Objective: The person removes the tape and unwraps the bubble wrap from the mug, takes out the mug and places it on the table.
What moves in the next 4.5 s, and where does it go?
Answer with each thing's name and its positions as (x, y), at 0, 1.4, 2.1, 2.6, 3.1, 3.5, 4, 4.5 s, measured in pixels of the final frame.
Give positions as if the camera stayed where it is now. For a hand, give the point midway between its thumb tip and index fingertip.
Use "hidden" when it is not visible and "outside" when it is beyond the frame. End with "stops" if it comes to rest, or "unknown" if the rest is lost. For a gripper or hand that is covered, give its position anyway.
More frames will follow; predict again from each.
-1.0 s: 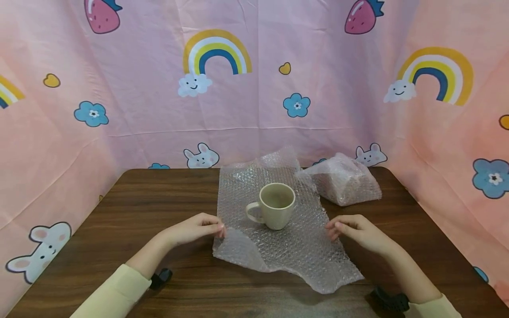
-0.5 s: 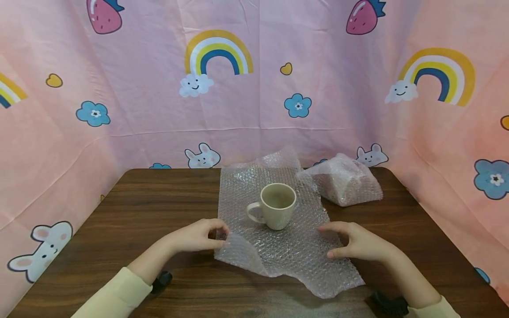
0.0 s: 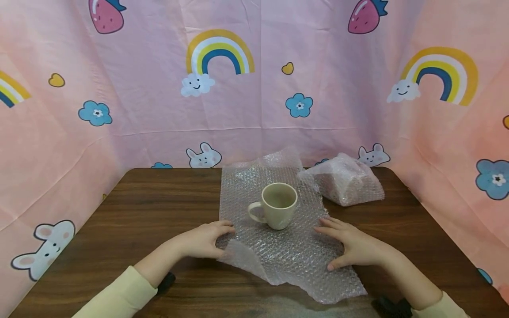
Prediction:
left hand: (226, 241) (229, 245) (228, 242) (229, 240) (236, 206) (242, 195) (248, 196) (250, 199)

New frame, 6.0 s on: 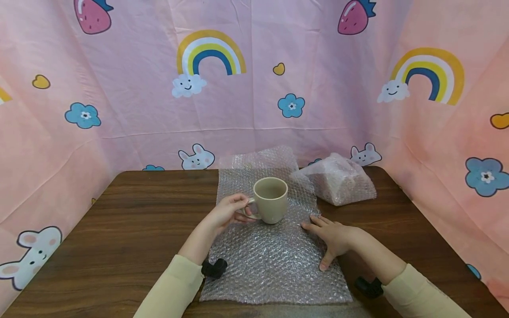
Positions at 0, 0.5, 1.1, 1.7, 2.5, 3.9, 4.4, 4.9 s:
beige ceramic mug: (270, 201) (269, 199) (260, 192) (249, 181) (224, 169) (197, 170) (195, 175) (194, 178)
left hand: (242, 202) (240, 202) (232, 195) (221, 187) (199, 177) (178, 179) (176, 182) (176, 185)

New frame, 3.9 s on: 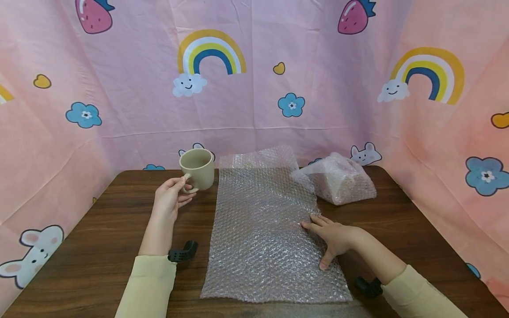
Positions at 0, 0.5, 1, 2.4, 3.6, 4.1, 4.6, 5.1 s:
left hand: (178, 178) (177, 182) (177, 185) (180, 186) (182, 174) (216, 171) (248, 175) (275, 179)

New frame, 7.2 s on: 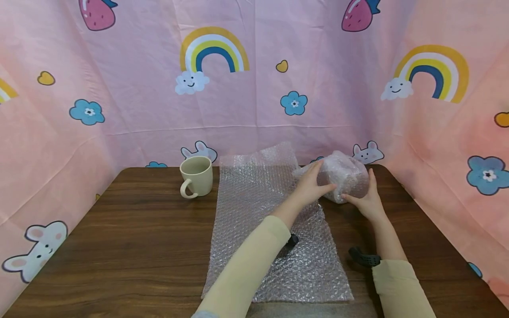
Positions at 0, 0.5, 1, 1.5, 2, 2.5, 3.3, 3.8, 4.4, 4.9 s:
bubble-wrapped mug: (342, 177) (341, 177) (343, 176) (343, 175) (348, 169) (352, 162) (355, 155) (349, 155) (336, 158) (321, 162)
left hand: (322, 171) (322, 173) (324, 175) (324, 175) (329, 168) (334, 162) (336, 156) (330, 155) (313, 161) (300, 165)
right hand: (349, 181) (347, 180) (346, 181) (347, 180) (351, 175) (357, 169) (359, 161) (355, 160) (343, 164) (330, 167)

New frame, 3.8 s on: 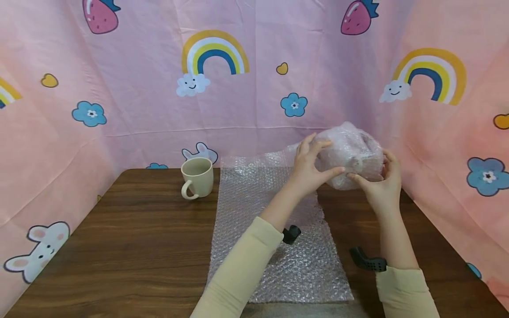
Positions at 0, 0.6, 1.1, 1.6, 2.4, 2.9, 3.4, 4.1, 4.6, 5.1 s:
bubble-wrapped mug: (349, 156) (335, 159) (321, 163) (307, 170) (288, 180) (285, 183) (283, 187) (282, 190) stops
left hand: (330, 156) (313, 162) (300, 166) (286, 175) (270, 186) (266, 187) (264, 189) (264, 192) (262, 191) (260, 191)
right hand: (355, 161) (343, 165) (330, 168) (315, 176) (297, 187) (293, 189) (290, 192) (290, 196) stops

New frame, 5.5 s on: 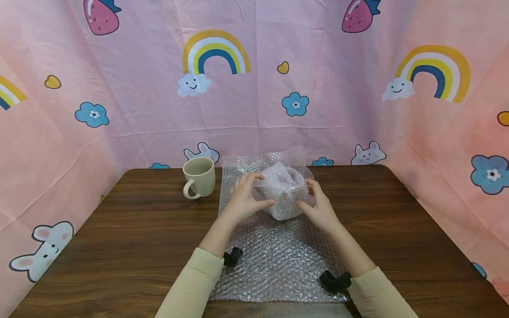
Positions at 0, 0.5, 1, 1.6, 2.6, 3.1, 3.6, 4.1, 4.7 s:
right hand: (292, 190) (296, 184) (287, 185) (282, 187) (284, 190) (285, 191) (284, 193) (286, 190) (294, 177)

